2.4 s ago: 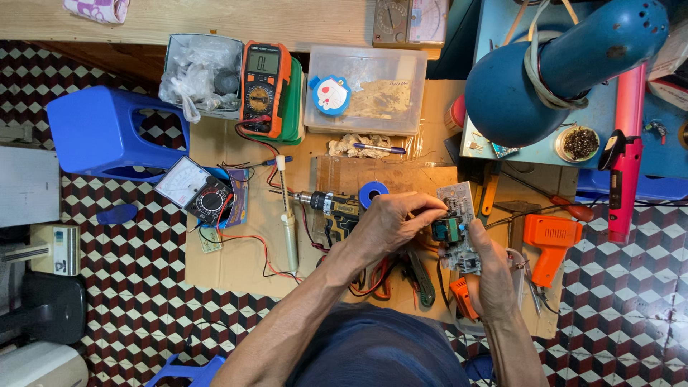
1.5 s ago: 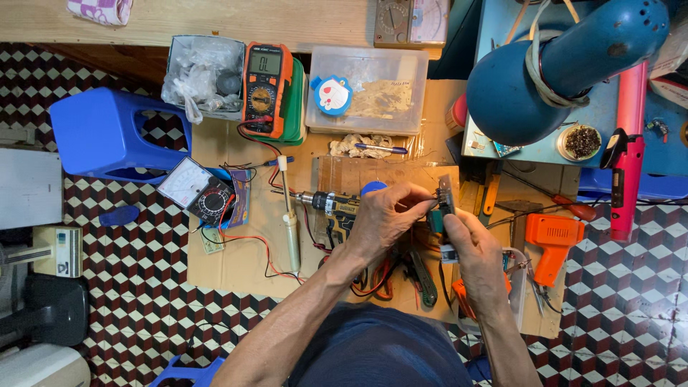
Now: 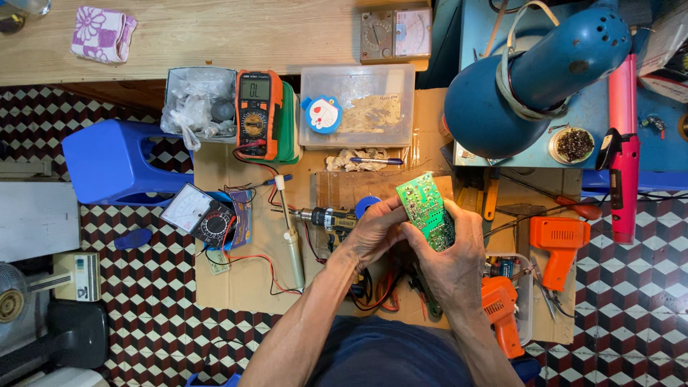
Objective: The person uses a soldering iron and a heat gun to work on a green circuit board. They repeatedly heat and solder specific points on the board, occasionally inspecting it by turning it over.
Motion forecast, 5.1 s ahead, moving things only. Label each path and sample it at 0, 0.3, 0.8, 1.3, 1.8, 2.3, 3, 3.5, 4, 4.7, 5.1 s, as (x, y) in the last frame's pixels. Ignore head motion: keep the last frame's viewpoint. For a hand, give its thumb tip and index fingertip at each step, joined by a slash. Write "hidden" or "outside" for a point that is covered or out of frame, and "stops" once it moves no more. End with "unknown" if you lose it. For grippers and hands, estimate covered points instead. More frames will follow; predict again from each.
green circuit board: (428, 213) (426, 212) (424, 212) (425, 213) (426, 213) (421, 214) (417, 219) (420, 248) (429, 269) (409, 259) (382, 215)
left hand: (410, 205)/(425, 197) (405, 208)/(422, 201) (405, 209)/(420, 201) (408, 210)/(422, 202) (409, 210)/(422, 204) (402, 209)/(415, 201) (394, 217)/(409, 209) (407, 246)/(413, 239) (420, 274)/(417, 261) (402, 254)/(405, 241) (312, 230)/(313, 218)
right hand: (407, 231)/(445, 202) (407, 233)/(445, 202) (406, 236)/(444, 201) (405, 235)/(445, 201) (407, 233)/(447, 202) (403, 235)/(442, 200) (406, 247)/(431, 202) (411, 267)/(429, 216) (412, 276)/(443, 237) (402, 278)/(434, 231) (400, 232)/(398, 183)

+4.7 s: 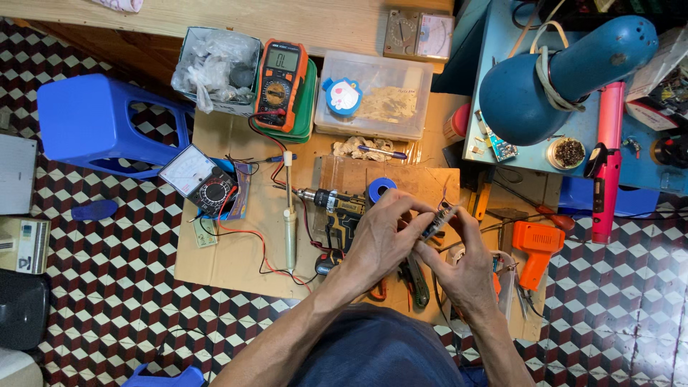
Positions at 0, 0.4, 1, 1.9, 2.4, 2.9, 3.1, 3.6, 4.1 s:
green circuit board: (437, 221) (406, 188) (396, 196) stops
beige desoldering pump: (289, 214) (289, 214) (283, 211) (423, 268) (428, 304) (340, 285) (299, 247) (310, 232) (288, 236)
orange soldering gun: (496, 284) (496, 284) (451, 291) (459, 314) stops
left hand: (426, 220)/(427, 212) (326, 202)/(326, 193) (292, 211)/(280, 209) (336, 211)/(339, 177) (414, 323)/(434, 299) (268, 170)/(285, 170) (234, 131)/(248, 147) (269, 123)/(286, 141) (234, 143)/(253, 157)
right hand: (416, 248)/(450, 207) (411, 211)/(417, 165) (462, 285)/(478, 267) (435, 326)/(434, 310) (423, 324)/(419, 310) (365, 362)/(370, 333) (340, 352)/(344, 321) (313, 311)/(324, 269) (277, 274)/(299, 242)

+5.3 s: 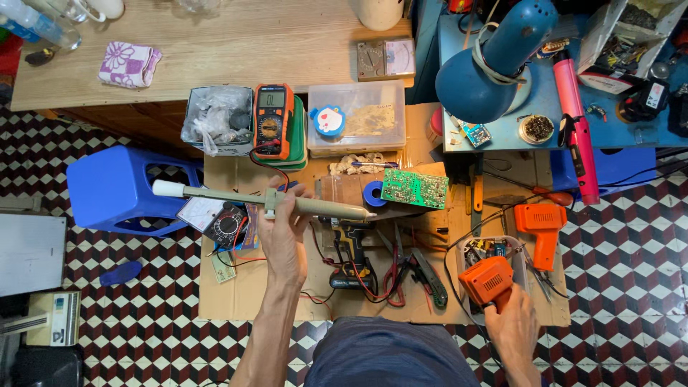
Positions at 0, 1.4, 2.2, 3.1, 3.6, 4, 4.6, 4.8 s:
beige desoldering pump: (273, 202) (291, 223) (306, 219) (303, 207) (290, 148) (310, 138) (318, 128) (313, 125)
orange soldering gun: (489, 282) (569, 180) (577, 180) (573, 170) (503, 214) (460, 218) (456, 214) (465, 218)
left hand: (287, 198)/(278, 179) (291, 208)/(299, 209) (311, 204)/(316, 205) (300, 191)/(314, 195) (306, 132)/(300, 132) (325, 120)/(321, 125) (300, 125)/(323, 109) (296, 117)/(312, 104)
right hand: (490, 303)/(519, 279) (535, 178)/(550, 167) (537, 185)/(539, 190) (551, 170)/(560, 160) (461, 223)/(467, 211) (426, 231)/(432, 242) (424, 225)/(429, 219) (429, 229)/(434, 241)

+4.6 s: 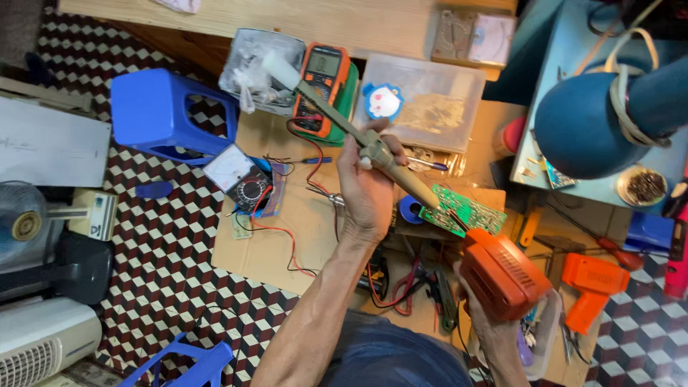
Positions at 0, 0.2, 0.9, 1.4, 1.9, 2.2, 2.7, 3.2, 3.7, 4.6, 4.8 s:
beige desoldering pump: (368, 145) (362, 141) (333, 160) (350, 149) (362, 157) (366, 160) (367, 161) (363, 163) (360, 164) (343, 189) (341, 206)
orange soldering gun: (503, 275) (512, 283) (507, 298) (503, 283) (503, 278) (503, 278) (500, 281) (503, 278) (504, 278) (508, 278) (511, 276)
left hand: (346, 139)/(381, 120) (343, 130)/(368, 111) (329, 134)/(345, 134) (374, 133)/(369, 120) (389, 143)/(387, 142) (393, 145)/(389, 146) (395, 146)/(388, 146) (390, 149)/(383, 150) (387, 149)/(381, 152) (360, 171)/(361, 172) (365, 186)/(359, 186)
right hand: (459, 270)/(467, 262) (463, 276)/(465, 289) (460, 296)/(463, 297) (457, 285)/(479, 260) (455, 281)/(476, 257) (455, 283)/(474, 257) (453, 286)/(480, 258) (452, 276)/(459, 268) (452, 275)/(458, 270) (456, 275)/(458, 272) (458, 273)/(461, 270)

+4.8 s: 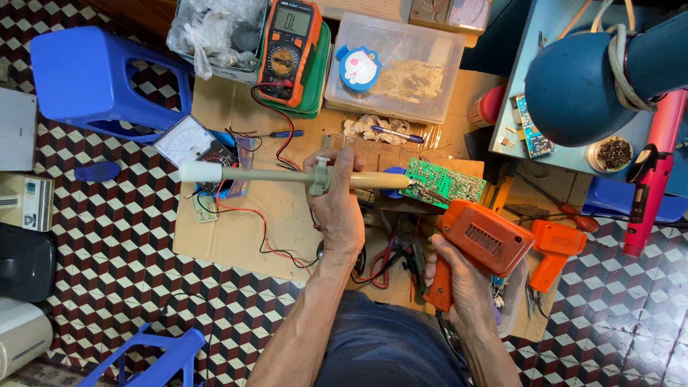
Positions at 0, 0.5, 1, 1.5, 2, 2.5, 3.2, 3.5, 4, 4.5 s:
beige desoldering pump: (319, 177) (327, 200) (346, 225) (339, 233) (332, 222) (350, 238) (327, 259) (288, 246) (318, 199) (295, 186)
orange soldering gun: (485, 240) (489, 238) (491, 239) (496, 235) (497, 232) (497, 230) (525, 247) (560, 288) (515, 326) (484, 302)
left hand: (344, 155)/(337, 156) (361, 179)/(345, 174) (370, 205)/(348, 204) (341, 213)/(336, 213) (340, 206)/(330, 203) (357, 218)/(345, 220) (334, 230)/(325, 234) (299, 218)/(285, 213) (333, 197)/(307, 175) (390, 210)/(377, 151)
right hand: (436, 240)/(438, 236) (441, 242)/(441, 245) (443, 240)/(442, 244) (447, 236)/(448, 240) (447, 233)/(448, 234) (447, 233)/(453, 233) (468, 245)/(464, 238) (508, 274)/(521, 260) (498, 332)/(534, 324) (480, 319)/(509, 313)

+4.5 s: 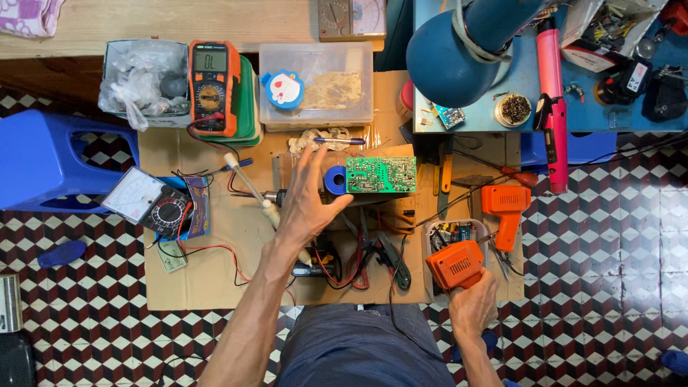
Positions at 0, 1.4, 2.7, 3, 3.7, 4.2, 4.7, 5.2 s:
green circuit board: (381, 175) (418, 152) (398, 152) (395, 155) (394, 162) (389, 182) (395, 188) (363, 163)
left hand: (344, 198)/(317, 147) (397, 146)/(393, 127) (379, 153)/(382, 143) (376, 154)/(378, 144) (376, 156)/(381, 146) (365, 169)/(375, 174) (370, 179)/(380, 178) (251, 198)/(233, 211)
right hand: (459, 283)/(482, 270) (401, 164)/(421, 139) (385, 166)/(421, 124) (384, 170)/(418, 126) (377, 180)/(399, 142) (386, 203)/(397, 150) (385, 211)/(395, 159) (364, 186)/(368, 134)

